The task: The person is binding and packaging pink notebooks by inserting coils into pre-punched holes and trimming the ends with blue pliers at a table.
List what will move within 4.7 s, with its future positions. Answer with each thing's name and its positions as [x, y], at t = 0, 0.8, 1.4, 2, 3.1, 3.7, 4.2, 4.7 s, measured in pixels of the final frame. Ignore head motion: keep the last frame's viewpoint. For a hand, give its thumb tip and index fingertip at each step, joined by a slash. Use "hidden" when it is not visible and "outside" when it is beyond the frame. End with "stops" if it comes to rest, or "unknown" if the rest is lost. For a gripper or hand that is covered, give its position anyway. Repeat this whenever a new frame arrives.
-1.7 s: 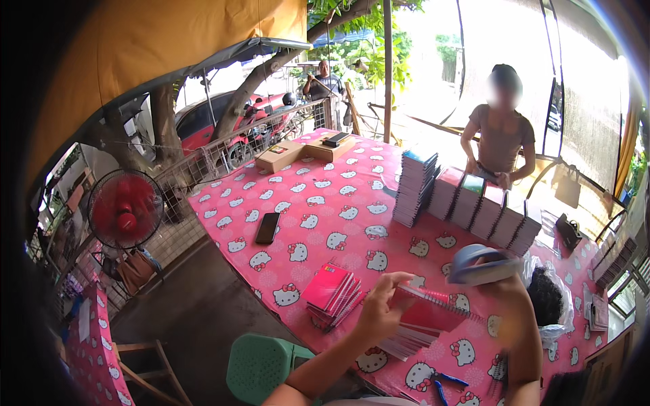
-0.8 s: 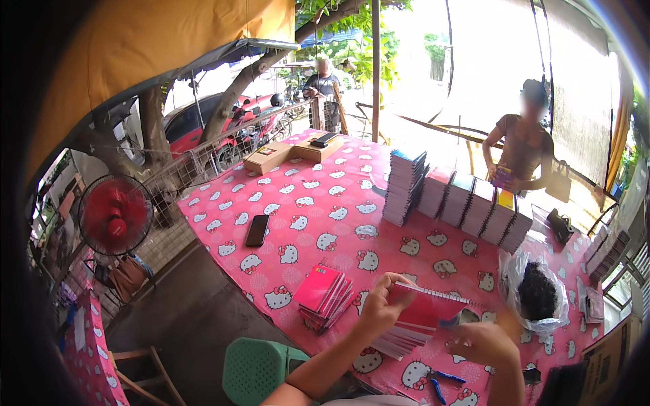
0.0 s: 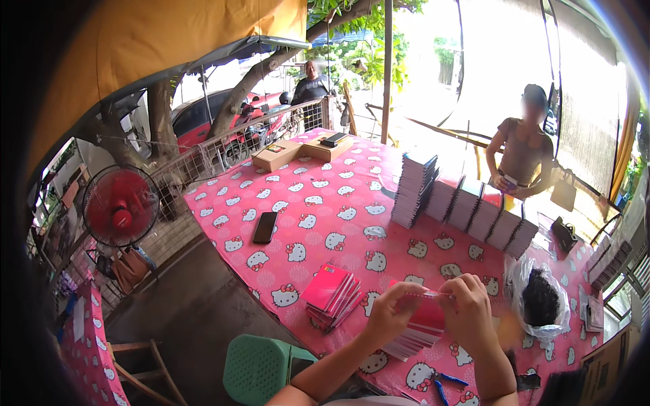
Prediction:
pink notebook: [427, 308] [425, 307] [425, 308] [420, 303] [409, 301] [407, 306] [329, 262] [325, 285]
left hand: [417, 300]/[421, 288] [419, 301]/[421, 291] [419, 302]/[421, 293] [420, 300]/[413, 281] [403, 303]/[406, 290] [403, 310]/[399, 291] [310, 274]/[301, 264] [314, 285]/[301, 276]
right hand: [439, 298]/[446, 290] [433, 300]/[439, 296] [433, 301]/[442, 297] [419, 318]/[434, 299] [408, 302]/[414, 288] [412, 308]/[415, 302] [456, 311]/[467, 299] [374, 372]/[373, 363]

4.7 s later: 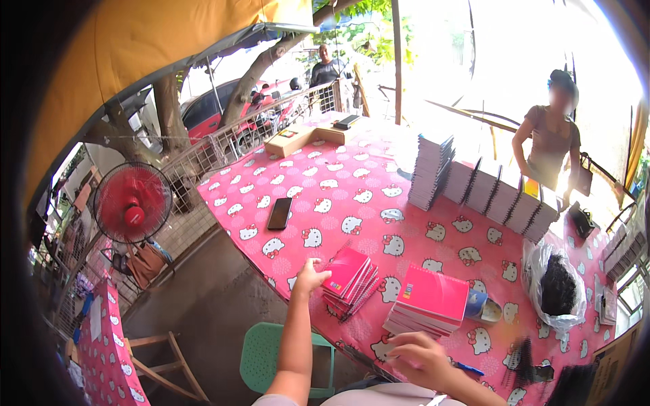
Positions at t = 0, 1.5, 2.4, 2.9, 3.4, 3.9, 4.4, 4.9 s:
pink notebook: [344, 270] [353, 275] [340, 322] hidden hidden hidden hidden hidden
stack of pink spiral notebooks: [350, 283] [353, 283] [320, 294] [422, 404] [466, 396] [460, 393] [456, 398] outside
left hand: [333, 270]/[320, 261] [356, 275]/[348, 273] [329, 329]/[348, 295] outside/[456, 373] outside/[483, 376] [429, 401]/[475, 380] [418, 404]/[467, 383] outside/[477, 385]
right hand: [392, 361]/[392, 351] [353, 325]/[375, 309] [333, 326]/[375, 300] [400, 404]/[440, 405] [441, 395]/[472, 405] [452, 380]/[484, 389] [451, 383]/[482, 390] [453, 380]/[486, 385]

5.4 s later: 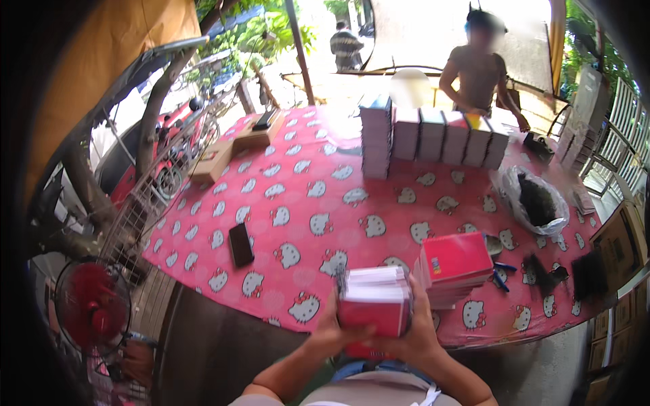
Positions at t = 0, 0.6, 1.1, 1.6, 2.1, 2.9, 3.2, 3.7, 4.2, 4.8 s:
blue slide sandal: [487, 245] [487, 245] [487, 245] [487, 245] [487, 245] [487, 245] [487, 245] [487, 245] [487, 245] [472, 228]
pink notebook: [371, 319] [349, 290] stops
stack of pink spiral notebooks: [374, 304] [352, 293] [364, 287] stops
pink notebook: [457, 256] [457, 256] [457, 256] [479, 253] [457, 261] [456, 252] [454, 250] [452, 250] [447, 250] [456, 252]
black spiral coil: hidden hidden hidden hidden hidden [506, 242] [500, 238] [491, 238] [475, 241] [491, 245]
left hand: [376, 329]/[367, 287] [351, 281]/[330, 273] [334, 272]/[316, 262] [415, 253]/[374, 217] [474, 250]/[468, 240] [485, 243]/[479, 233] [486, 245]/[479, 237] [473, 251]/[470, 239] [468, 250]/[471, 239] [479, 251]/[474, 236]
right hand: [369, 340]/[414, 277] [364, 294]/[378, 278] [371, 318]/[388, 277] [493, 250]/[502, 235] [501, 261]/[514, 246] [514, 244]/[514, 229] [510, 242]/[510, 231] [495, 242]/[497, 232] [482, 246]/[486, 236] [481, 245]/[483, 234]

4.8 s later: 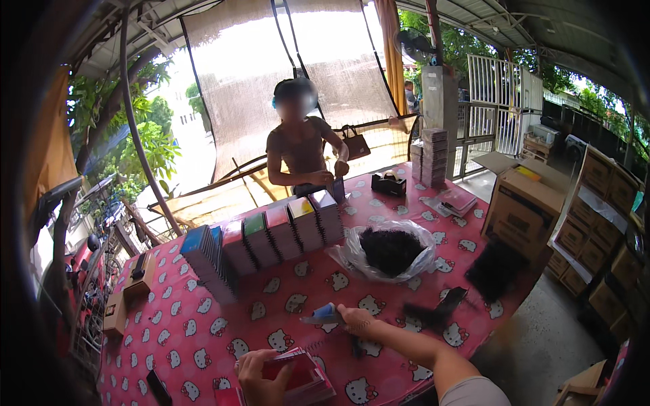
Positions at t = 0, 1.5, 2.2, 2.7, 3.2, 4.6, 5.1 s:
blue slide sandal: [325, 316] [307, 330] [319, 332] stops
pink notebook: [279, 365] [281, 364] [280, 388] outside outside [276, 367] [279, 366]
black spiral coil: [303, 352] [281, 350] hidden hidden outside hidden hidden
black spiral coil: [404, 336] [404, 336] [404, 336] [404, 336] [404, 336] [404, 336] [399, 322]
left hand: [292, 362]/[276, 354] [253, 370]/[247, 363] [287, 381]/[283, 371] [297, 401]/[293, 395] outside [281, 365]/[278, 359] [286, 362]/[281, 357]
right hand: [343, 325]/[340, 315] [321, 331]/[314, 320] [299, 395]/[296, 370] [300, 404]/[298, 393] outside/[294, 391] [294, 369]/[294, 349] [386, 333]/[392, 324]

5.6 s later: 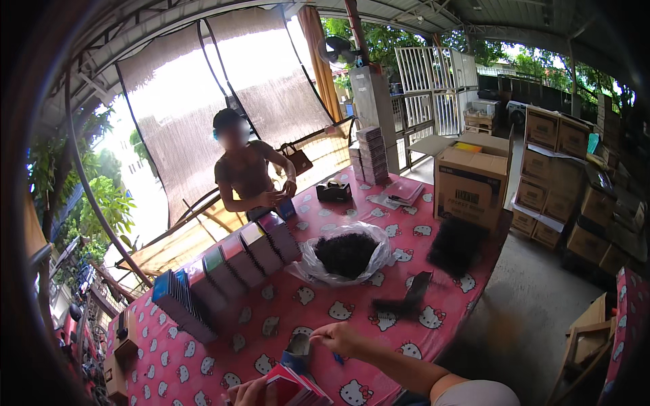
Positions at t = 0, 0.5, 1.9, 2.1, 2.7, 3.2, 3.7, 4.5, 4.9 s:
blue slide sandal: [297, 350] [297, 350] [297, 350] [294, 360] [279, 351] [246, 357] [296, 351] stops
pink notebook: [261, 391] [262, 391] [251, 386] [246, 385] [244, 389] [250, 396] [220, 402] [245, 397] [250, 400]
blue pliers: [338, 355] [338, 355] [338, 355] [338, 355] [338, 355] [338, 355] [328, 369] [299, 403] outside
black spiral coil: [308, 339] [273, 372] [265, 379] [255, 377] [251, 386] [246, 388] [237, 386] [270, 388] [278, 387]
left hand: [270, 384]/[263, 375] [271, 381]/[265, 378] [277, 394]/[265, 384] [271, 390]/[256, 381] [276, 385]/[253, 379] [253, 402]/[236, 394] [258, 400]/[241, 400] [291, 402]/[279, 402] outside/[286, 404]
right hand: [315, 341]/[312, 336] [283, 379]/[270, 374] [292, 361]/[288, 350] [310, 357]/[295, 348] [282, 340]/[270, 332] [268, 358]/[253, 348] [325, 345]/[318, 330] outside/[301, 390] [326, 402]/outside

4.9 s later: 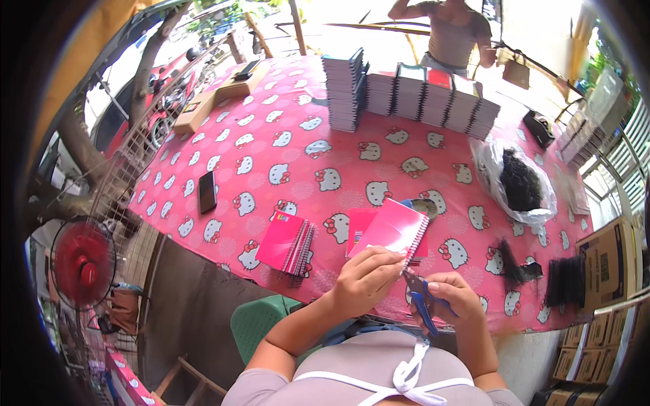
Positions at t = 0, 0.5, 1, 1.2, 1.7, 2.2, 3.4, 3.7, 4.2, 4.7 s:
pink notebook: [392, 234] [272, 233] [286, 240] [286, 240] [285, 238] [292, 245] [287, 244] stops
pink notebook: [376, 235] [376, 235] [376, 235] [376, 235] [376, 235] [376, 235] [382, 223] [357, 228] [374, 218] [379, 230]
blue pliers: [422, 299] [450, 276] [457, 279] stops
black spiral coil: [415, 240] [285, 236] [299, 245] [299, 244] [301, 241] [306, 250] hidden hidden hidden hidden
black spiral coil: hidden hidden hidden hidden hidden hidden hidden hidden [496, 250] [455, 226]
left hand: [397, 268]/[398, 260] [246, 241]/[247, 248] [260, 250]/[260, 241] [257, 251]/[257, 242] [252, 253]/[257, 242] [249, 255]/[268, 246] [356, 230]/[329, 185] [377, 230]/[377, 207] [406, 222]/[405, 210] [415, 234]/[411, 222]
right hand: [428, 291]/[413, 288] [446, 279]/[457, 267] [431, 224]/[439, 217] [408, 240]/[426, 216] [311, 220]/[313, 208] [316, 204]/[308, 217] [409, 224]/[423, 213] [390, 238]/[404, 224] [490, 256]/[495, 249] [442, 233]/[446, 216]

